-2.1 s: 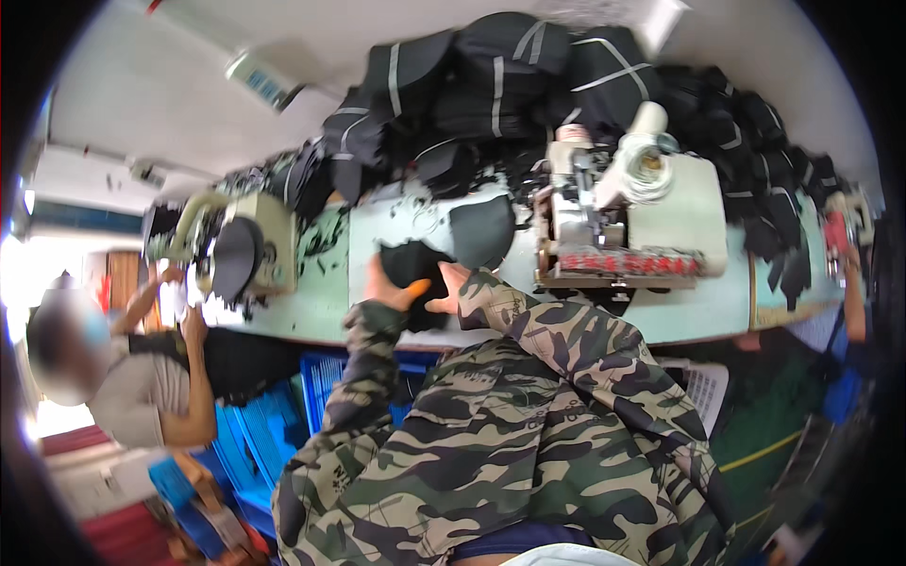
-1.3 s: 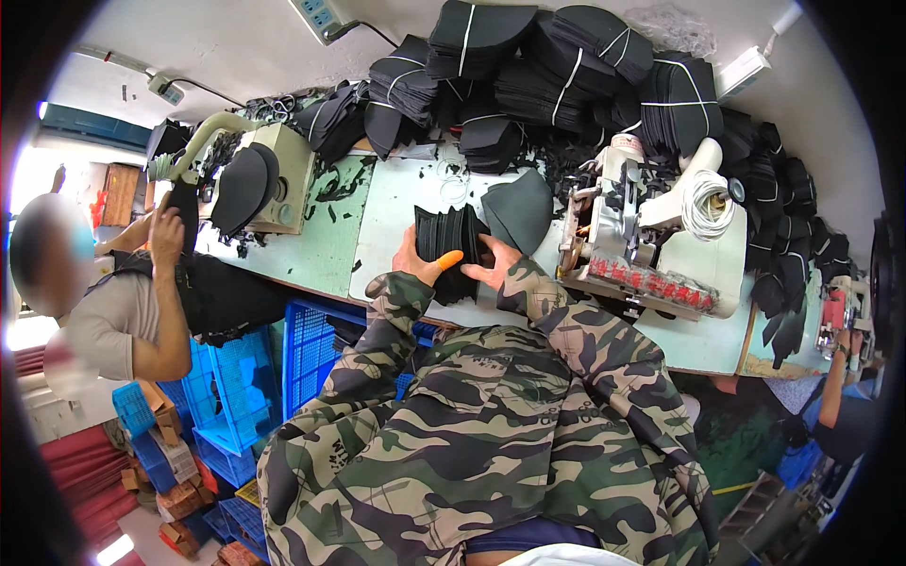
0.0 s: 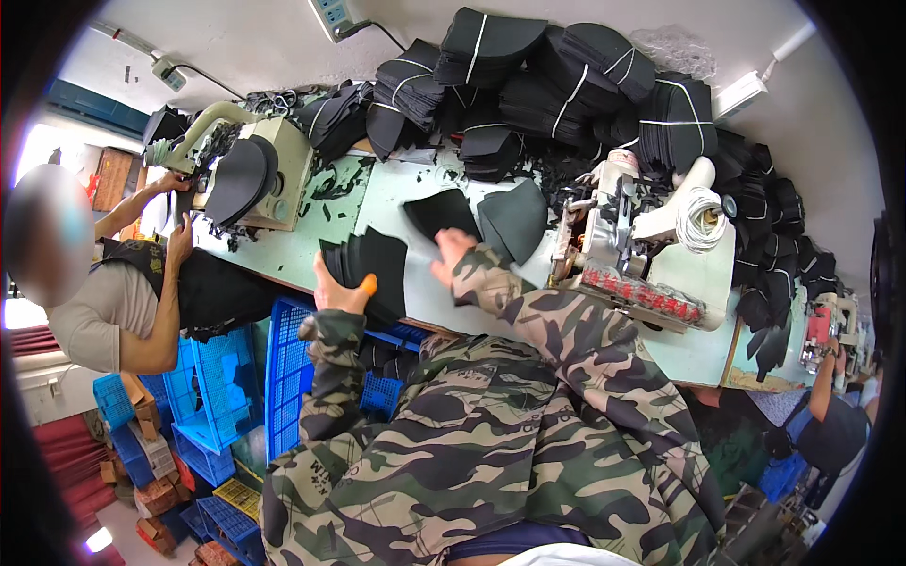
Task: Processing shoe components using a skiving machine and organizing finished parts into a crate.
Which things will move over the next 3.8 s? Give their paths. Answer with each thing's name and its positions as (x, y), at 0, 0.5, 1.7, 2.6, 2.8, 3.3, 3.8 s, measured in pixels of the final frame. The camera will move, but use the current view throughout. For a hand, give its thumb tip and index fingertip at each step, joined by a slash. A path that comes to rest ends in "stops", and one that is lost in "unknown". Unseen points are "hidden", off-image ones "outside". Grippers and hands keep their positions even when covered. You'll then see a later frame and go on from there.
thick stack of black shoe pieces: (368, 272) (411, 281) (418, 266) (401, 298) (406, 281) (419, 280) (416, 282)
small batch of black shoe pieces: (440, 216) (392, 234) (392, 234) (392, 234) hidden hidden hidden
small batch of black shoe pieces: hidden hidden hidden (418, 234) (401, 220) stops
left hand: (370, 276)/(318, 249) (429, 301)/(373, 261) (428, 277)/(384, 243) (393, 297)/(376, 282) (411, 285)/(375, 270) (437, 290)/(397, 273) (417, 285)/(392, 265)
right hand: (435, 263)/(444, 243) (417, 293)/(428, 276) (426, 306)/(437, 262) (439, 251)/(438, 224) (416, 283)/(430, 267) (426, 278)/(437, 283) (441, 273)/(455, 269)

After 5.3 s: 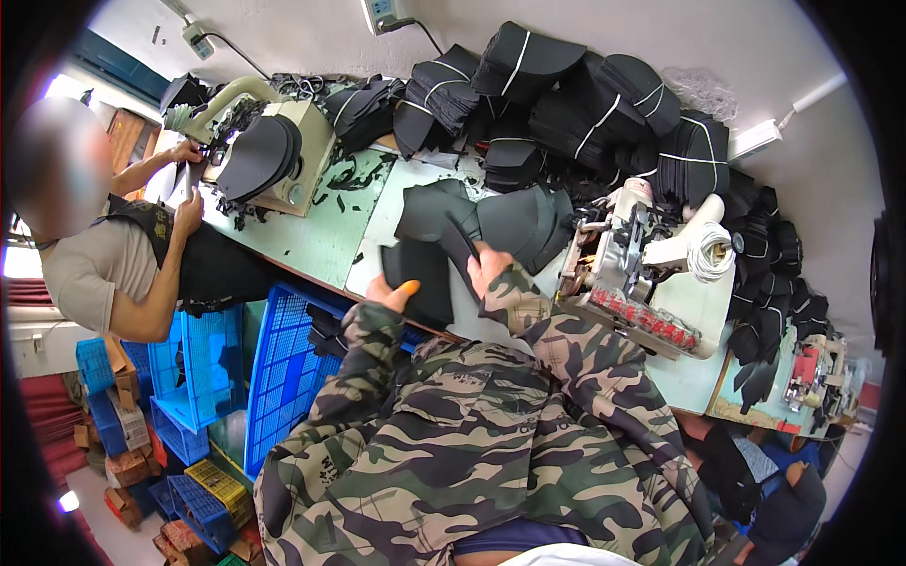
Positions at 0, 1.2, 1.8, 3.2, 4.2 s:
thick stack of black shoe pieces: (418, 277) (445, 268) (444, 269) (446, 266) (431, 248)
small batch of black shoe pieces: (462, 255) (455, 196) (455, 196) (455, 196) hidden
left hand: (411, 283)/(402, 275) (463, 296)/(430, 272) (460, 295)/(431, 269) (432, 258)/(442, 267) (409, 253)/(409, 245)
right hand: (471, 262)/(474, 252) (454, 275)/(452, 277) (455, 282)/(464, 266) (447, 290)/(459, 258) (450, 287)/(454, 263)

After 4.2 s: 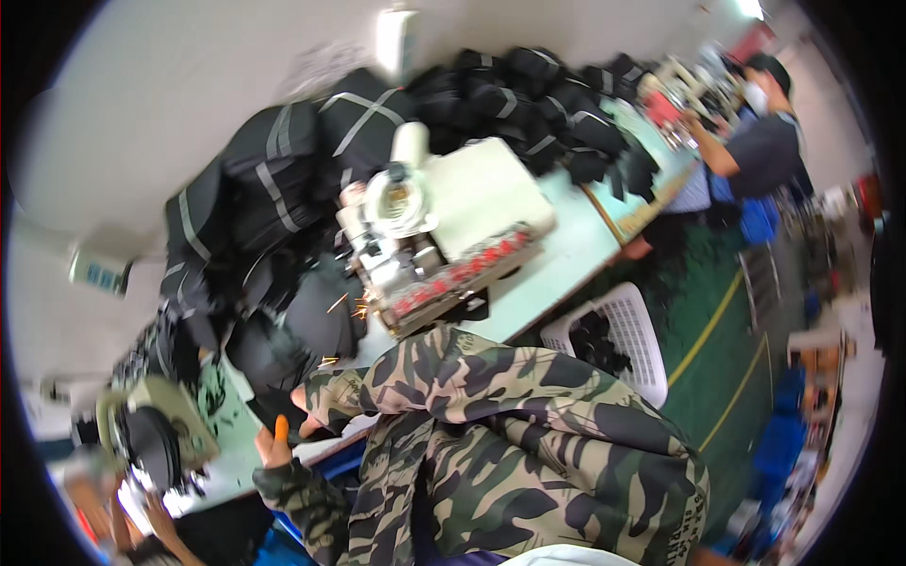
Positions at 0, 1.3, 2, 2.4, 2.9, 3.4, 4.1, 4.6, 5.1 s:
thick stack of black shoe pieces: (279, 410) (239, 366) stops
stack of dark curved shoe pieces: (320, 311) (312, 323) (327, 377) (349, 385) (344, 366) (359, 355) stops
left hand: (283, 419)/(280, 412) (280, 353)/(268, 351) (337, 391)/(300, 353) (370, 391)/(333, 360) (338, 370)/(332, 356) (317, 286)/(318, 282) (328, 266)/(341, 276) (330, 285)/(321, 278) (347, 351)/(331, 330)
right hand: (318, 417)/(307, 396) (335, 314)/(350, 285) (356, 387)/(340, 355) (377, 385)/(355, 354) (421, 366)/(416, 343) (467, 318)/(472, 313) (459, 315)/(467, 306) (455, 319)/(463, 318) (457, 325)/(463, 320)

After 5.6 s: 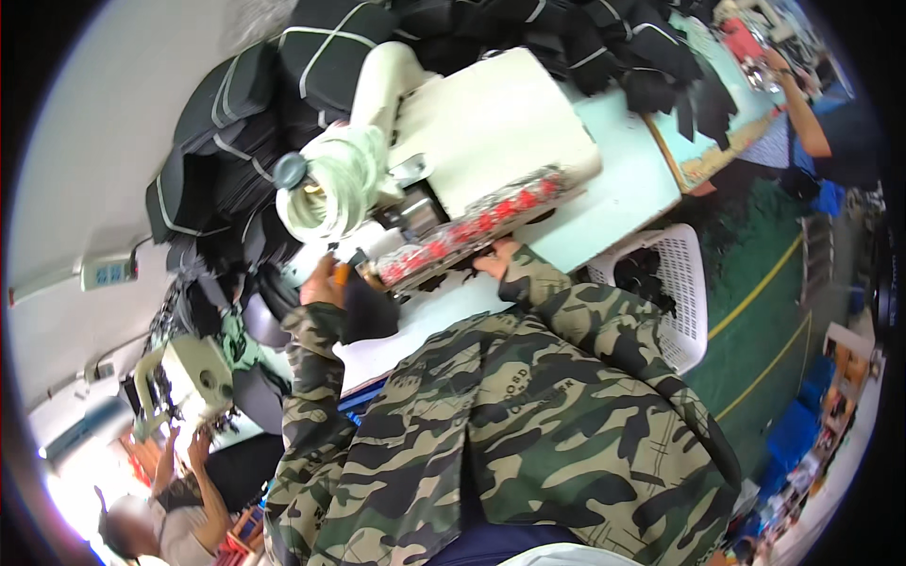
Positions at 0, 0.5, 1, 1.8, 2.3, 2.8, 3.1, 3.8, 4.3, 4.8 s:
black curved shoe piece: hidden hidden hidden hidden hidden hidden hidden (364, 287) (389, 337) (384, 302)
left hand: (343, 267)/(331, 253) (348, 208)/(356, 206) (350, 206)/(355, 203) (352, 205)/(356, 203) (348, 208)/(353, 205) (348, 207)/(352, 204) (337, 218)/(338, 211) (366, 295)/(344, 274) (387, 319)/(393, 310) (386, 267)/(396, 261)
right hand: (472, 265)/(478, 245) (485, 261)/(487, 255) (402, 284)/(400, 293) (402, 301)/(417, 308) (404, 297)/(420, 308) (403, 294)/(410, 305) (399, 290)/(397, 295) (407, 293)/(409, 294) (444, 301)/(441, 292) (447, 242)/(451, 236)

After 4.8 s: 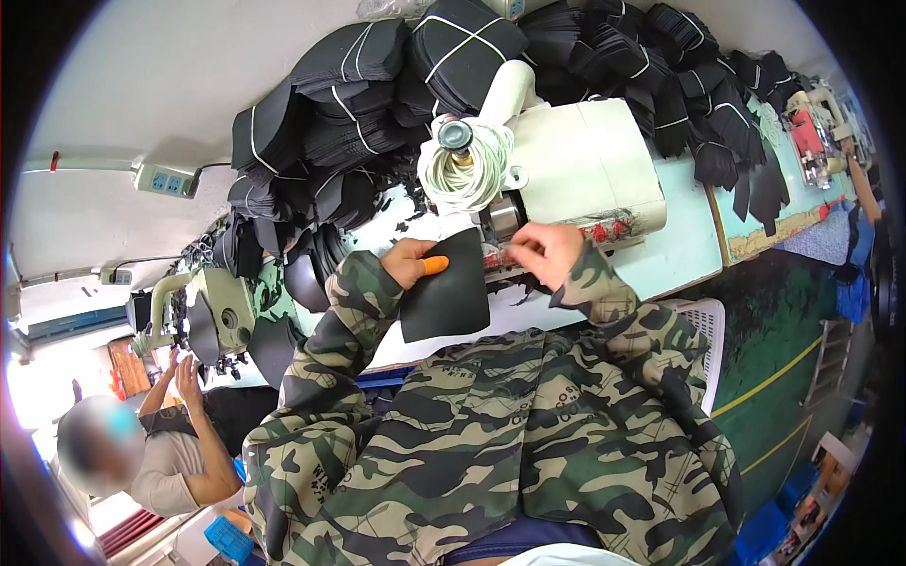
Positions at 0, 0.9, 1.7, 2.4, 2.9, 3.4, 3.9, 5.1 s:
black curved shoe piece: (446, 290) (499, 266) (608, 163) (608, 163) (608, 163) (608, 163) hidden hidden
black curved shoe piece: hidden hidden hidden (447, 288) (495, 268) (613, 143) (611, 159) (611, 159)
black curved shoe piece: hidden hidden hidden hidden hidden hidden (436, 331) (532, 261)
left hand: (448, 262)/(457, 259) (483, 228)/(488, 237) (417, 289)/(402, 261) (449, 260)/(457, 259) (480, 230)/(480, 247) (418, 265)/(403, 250) (443, 301)/(446, 304) (457, 222)/(457, 233)
right hand: (513, 252)/(517, 248) (522, 239)/(528, 213) (507, 214)/(534, 164) (531, 210)/(532, 200) (517, 239)/(524, 214) (626, 187)/(625, 174) (486, 305)/(495, 303) (563, 258)/(559, 244)

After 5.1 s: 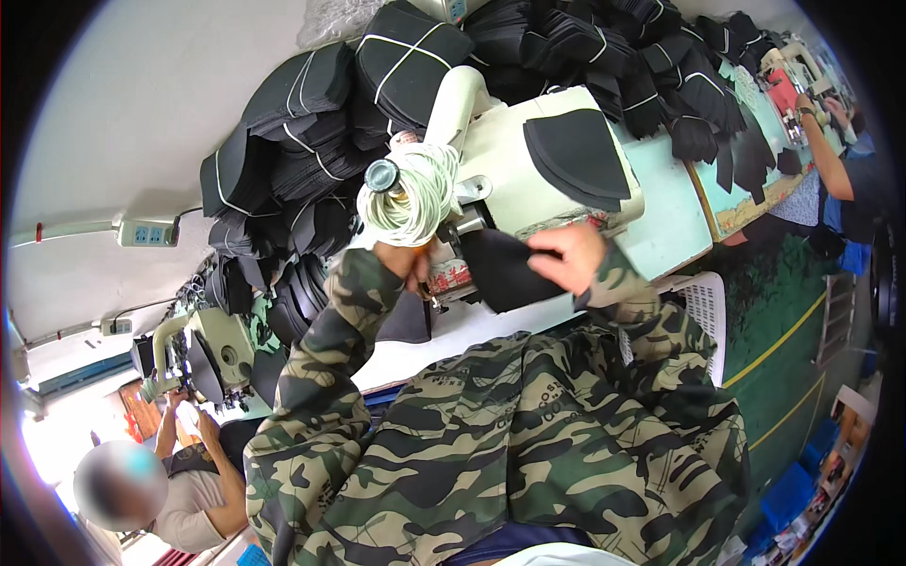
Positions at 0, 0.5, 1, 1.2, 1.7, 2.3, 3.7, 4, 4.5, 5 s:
black curved shoe piece: (507, 269) (581, 159) (581, 159) (581, 159) (581, 159) hidden hidden hidden hidden hidden
black curved shoe piece: hidden (401, 317) (430, 310) (427, 306) (482, 278) (585, 160) (585, 160) hidden hidden hidden
black curved shoe piece: hidden hidden hidden hidden hidden (406, 301) (507, 271) (580, 151) (581, 159) (581, 159)
black curved shoe piece: hidden hidden hidden hidden hidden hidden hidden hidden (427, 345) (432, 320)
left hand: (429, 239)/(431, 250) (398, 299)/(393, 288) (436, 271)/(440, 279) (436, 265)/(441, 269) (445, 242)/(445, 261) (401, 296)/(389, 279) (443, 232)/(442, 251) (404, 294)/(392, 278) (443, 321)/(440, 324) (430, 290)/(437, 293)
right hand: (537, 263)/(532, 250) (495, 291)/(495, 273) (474, 268)/(480, 264) (489, 254)/(491, 242) (505, 264)/(509, 247) (505, 275)/(506, 259) (534, 271)/(535, 260) (598, 186)/(600, 173) (477, 275)/(488, 243) (510, 226)/(514, 222)

